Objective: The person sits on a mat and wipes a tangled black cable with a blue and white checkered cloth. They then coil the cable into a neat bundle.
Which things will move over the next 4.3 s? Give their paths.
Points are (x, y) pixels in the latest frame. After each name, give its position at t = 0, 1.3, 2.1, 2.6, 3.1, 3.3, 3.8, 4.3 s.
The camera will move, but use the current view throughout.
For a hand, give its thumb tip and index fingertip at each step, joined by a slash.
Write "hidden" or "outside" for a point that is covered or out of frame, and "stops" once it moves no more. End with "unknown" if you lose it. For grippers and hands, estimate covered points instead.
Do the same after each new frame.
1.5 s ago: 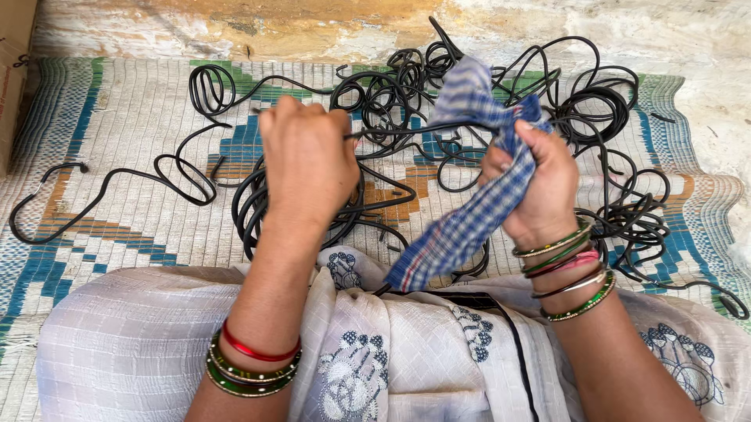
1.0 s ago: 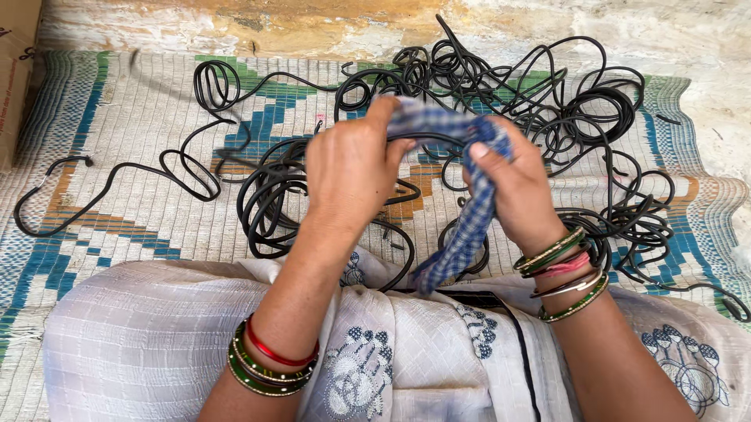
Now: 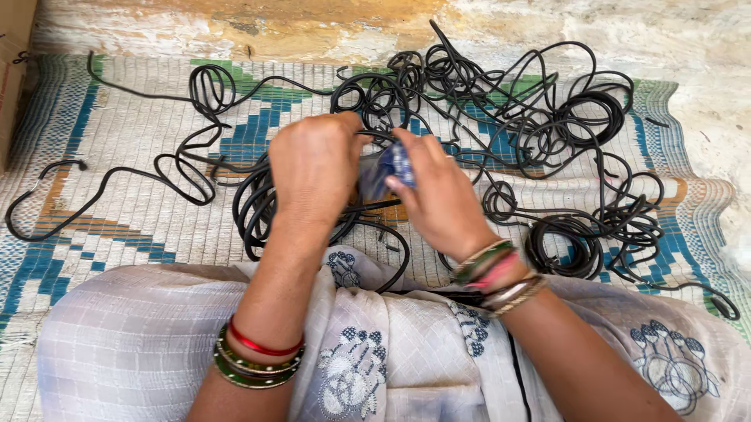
blue and white checkered cloth: (390, 168) (476, 184) (445, 175) (487, 172) (485, 194) (502, 188) (480, 166) (552, 120)
long black cable: (373, 134) (423, 166) (422, 159) (418, 132) (431, 140) (410, 128) (419, 140) (418, 147)
left hand: (369, 137)/(349, 143) (425, 181)/(420, 172) (428, 168)/(415, 160) (405, 141)/(384, 135) (407, 146)/(384, 145) (385, 134)/(366, 131) (401, 154)/(384, 153) (407, 160)/(387, 161)
right hand: (394, 177)/(404, 138) (425, 195)/(427, 162) (431, 179)/(439, 143) (540, 135)/(518, 143) (523, 134)/(512, 144) (582, 124)/(535, 129) (494, 142)/(501, 131) (646, 126)/(633, 108)

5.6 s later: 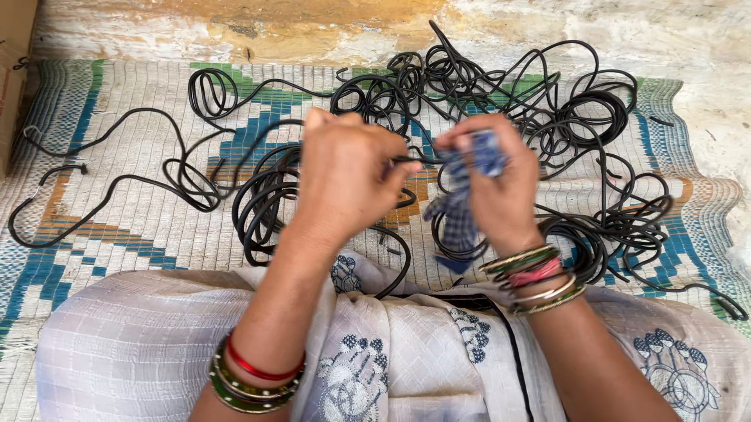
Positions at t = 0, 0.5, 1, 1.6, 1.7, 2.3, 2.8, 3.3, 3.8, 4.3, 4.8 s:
blue and white checkered cloth: (464, 188) (434, 213) (449, 194) (415, 187) (426, 187) (414, 161) (454, 179) (446, 190) (435, 181) (485, 180) (578, 180)
long black cable: (425, 161) (419, 151) (399, 153) (409, 164) (409, 163) (397, 150) (413, 157) (410, 140) (420, 164) (439, 167) (340, 93)
left hand: (416, 166)/(401, 160) (405, 160)/(384, 156) (400, 162)/(379, 162) (407, 176)/(394, 175) (410, 171)/(392, 169) (410, 177)/(400, 178) (398, 163)/(377, 160) (382, 139)/(360, 138) (402, 177)/(400, 166) (439, 179)/(406, 171) (313, 95)/(270, 102)
right hand: (460, 139)/(459, 137) (452, 171)/(466, 166) (462, 187)/(457, 162) (424, 188)/(420, 157) (443, 188)/(443, 165) (411, 176)/(414, 140) (447, 172)/(449, 162) (451, 178)/(455, 163) (440, 185)/(437, 164) (471, 194)/(482, 169) (576, 170)/(586, 166)

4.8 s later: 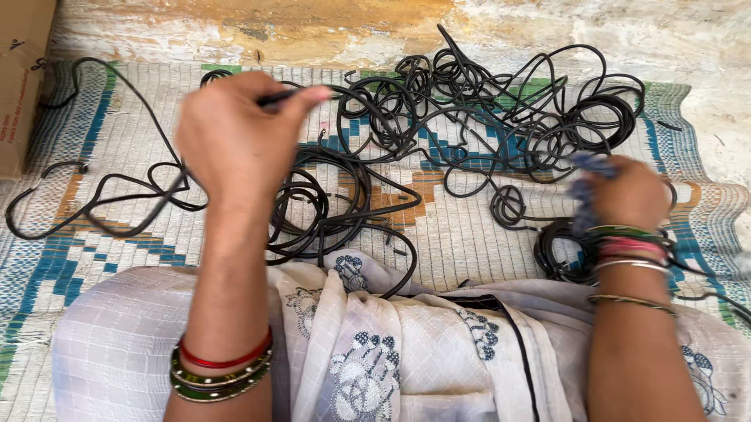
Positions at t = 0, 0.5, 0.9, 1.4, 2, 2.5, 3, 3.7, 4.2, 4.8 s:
blue and white checkered cloth: (587, 185) (541, 170) (405, 151) (436, 169) (476, 166) (457, 187) (441, 179) (476, 163) (501, 195) (484, 149)
long black cable: (352, 94) (390, 127) (397, 155) (416, 155) (429, 169) (425, 157) (428, 168) (440, 146) (432, 161) (428, 145)
left hand: (328, 95)/(285, 100) (375, 125)/(338, 143) (397, 159)/(388, 160) (417, 157)/(408, 160) (407, 169)/(387, 176) (381, 169)/(387, 135) (432, 184)/(418, 166) (433, 150)/(390, 162) (400, 153)/(362, 148) (402, 144)/(363, 154)
right hand: (585, 176)/(595, 172) (548, 141)/(562, 133) (419, 168)/(407, 131) (440, 178)/(435, 160) (496, 173)/(483, 151) (451, 179)/(453, 167) (441, 184)/(437, 151) (485, 160)/(488, 140) (490, 170)/(489, 159) (478, 146)/(488, 112)

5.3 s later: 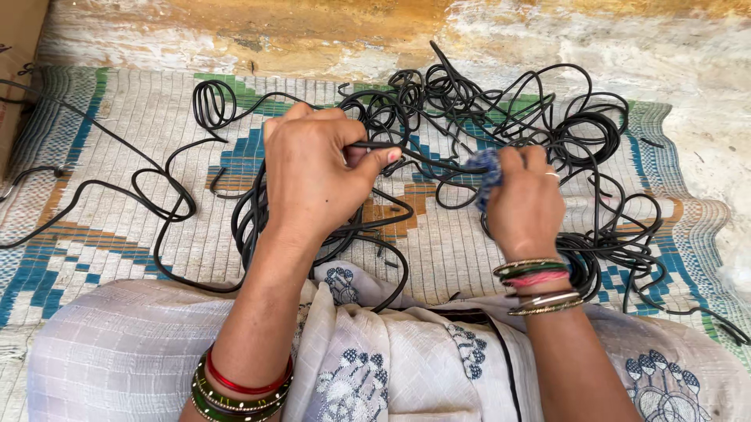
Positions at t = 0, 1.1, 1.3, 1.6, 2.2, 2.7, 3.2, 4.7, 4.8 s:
blue and white checkered cloth: (487, 173) (405, 190) (437, 190) (476, 187) (485, 190) (473, 182) (470, 215) (508, 203) (496, 205)
long black cable: (432, 162) (393, 163) (408, 156) (427, 165) (432, 167) (443, 175) (433, 188) (443, 164) (443, 164)
left hand: (393, 152)/(348, 161) (406, 168)/(375, 179) (391, 154)/(339, 171) (407, 162)/(358, 180) (397, 153)/(345, 169) (422, 165)/(425, 143) (434, 199)/(417, 194) (401, 173)/(377, 173) (406, 174)/(383, 173)
right hand: (503, 185)/(503, 158) (417, 200)/(415, 162) (470, 182)/(454, 162) (488, 170)/(484, 152) (496, 185)/(494, 172) (491, 180)/(490, 155) (443, 220)/(450, 210) (517, 208)/(503, 181) (506, 201)/(491, 168)

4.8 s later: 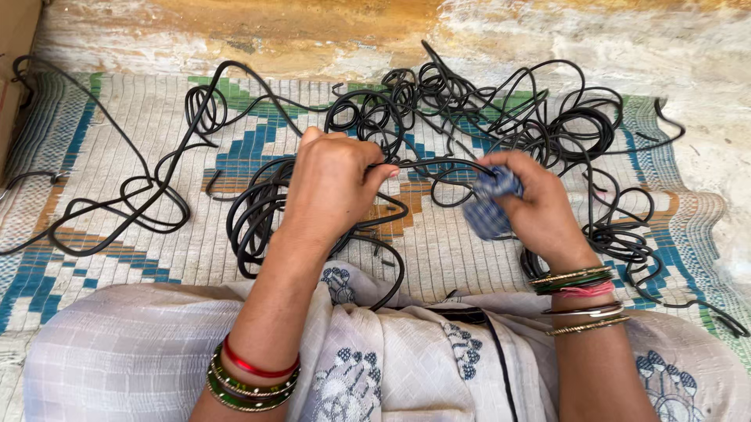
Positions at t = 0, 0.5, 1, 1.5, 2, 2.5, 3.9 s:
blue and white checkered cloth: (490, 202) (419, 179) (458, 192) (416, 216) (451, 203) (471, 212) (448, 183)
long black cable: (437, 161) (404, 156) (425, 153) (407, 162) (424, 168) (413, 141) (422, 196)
left hand: (398, 171)/(376, 170) (400, 169)/(382, 170) (402, 161)/(380, 162) (410, 179)/(399, 176) (408, 173)/(388, 171) (360, 137)/(340, 135) (434, 209)/(402, 201)
right hand: (500, 198)/(485, 165) (443, 187)/(428, 154) (484, 177)/(467, 150) (445, 196)/(422, 166) (478, 188)/(457, 159) (481, 190)/(471, 175) (472, 184)/(453, 159)

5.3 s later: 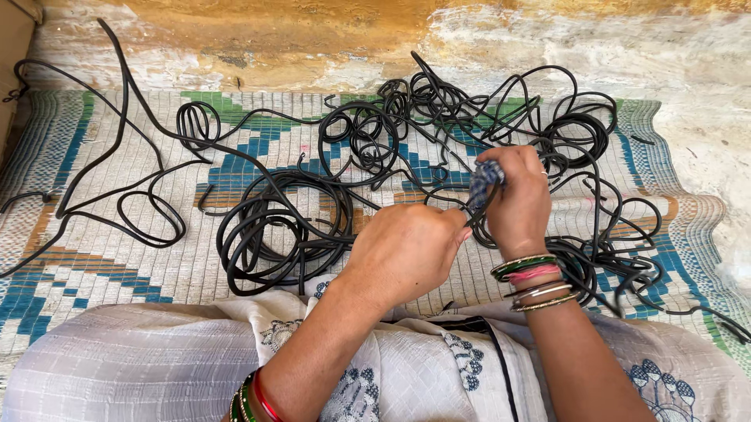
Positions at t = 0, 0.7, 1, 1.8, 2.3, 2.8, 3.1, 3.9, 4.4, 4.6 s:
blue and white checkered cloth: (483, 184) (432, 180) (488, 194) (468, 187) (481, 190) (460, 192) (474, 191) (476, 202) (431, 201) (453, 200)
long black cable: (472, 218) (444, 211) (500, 238) (394, 185) (451, 187) (441, 204) (449, 192) (443, 172) (414, 192) (434, 183)
left hand: (467, 235)/(449, 238) (441, 217)/(431, 223) (493, 259)/(468, 265) (328, 195)/(342, 177) (453, 199)/(433, 206) (443, 210)/(429, 208) (437, 201)/(437, 201) (418, 184)/(417, 186) (422, 195)/(420, 195) (424, 193)/(424, 192)
right hand: (499, 184)/(486, 162) (459, 184)/(446, 165) (508, 179)/(512, 164) (494, 173)/(495, 151) (511, 182)/(500, 156) (465, 206)/(453, 176) (496, 188)/(495, 160) (496, 200)/(496, 173) (439, 215)/(427, 179) (474, 195)/(470, 170)

